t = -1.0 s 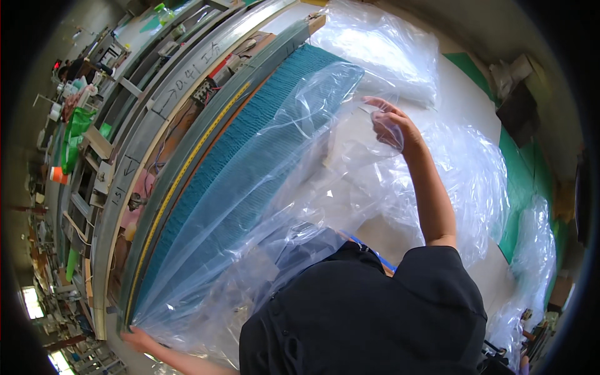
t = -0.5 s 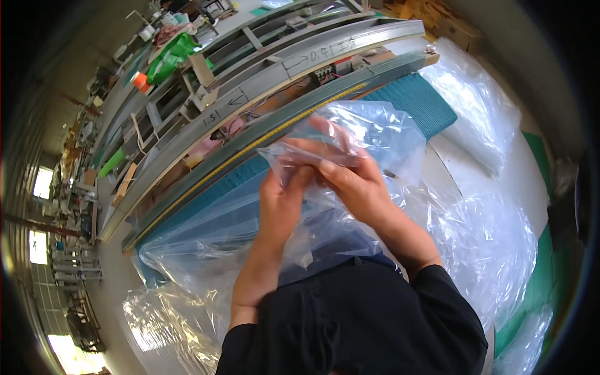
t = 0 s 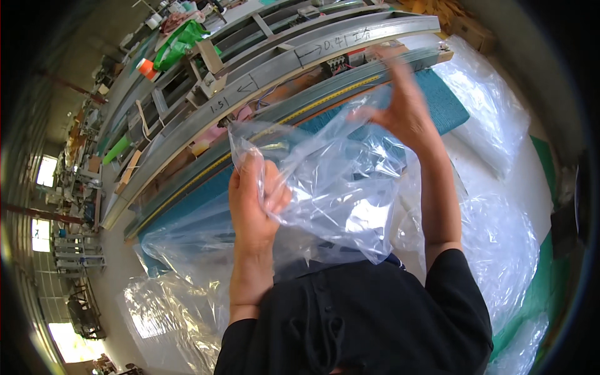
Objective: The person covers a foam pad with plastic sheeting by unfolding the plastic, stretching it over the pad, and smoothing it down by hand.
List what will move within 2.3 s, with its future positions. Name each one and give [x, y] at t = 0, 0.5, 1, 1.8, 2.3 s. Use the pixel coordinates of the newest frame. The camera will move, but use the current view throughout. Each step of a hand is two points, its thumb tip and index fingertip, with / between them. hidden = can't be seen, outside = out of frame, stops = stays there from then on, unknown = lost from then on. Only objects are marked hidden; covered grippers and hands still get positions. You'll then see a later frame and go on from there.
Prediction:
clear plastic sheet: [314, 197] [296, 203] [304, 206] [253, 242] [256, 236]
left hand: [253, 157]/[258, 177] [225, 172]/[234, 180] [224, 219]/[201, 204] [186, 229]/[177, 224] [166, 243]/[159, 243]
right hand: [371, 92]/[387, 71] [339, 128]/[344, 137] [499, 123]/[499, 114] [260, 184]/[263, 178] [388, 119]/[391, 121]

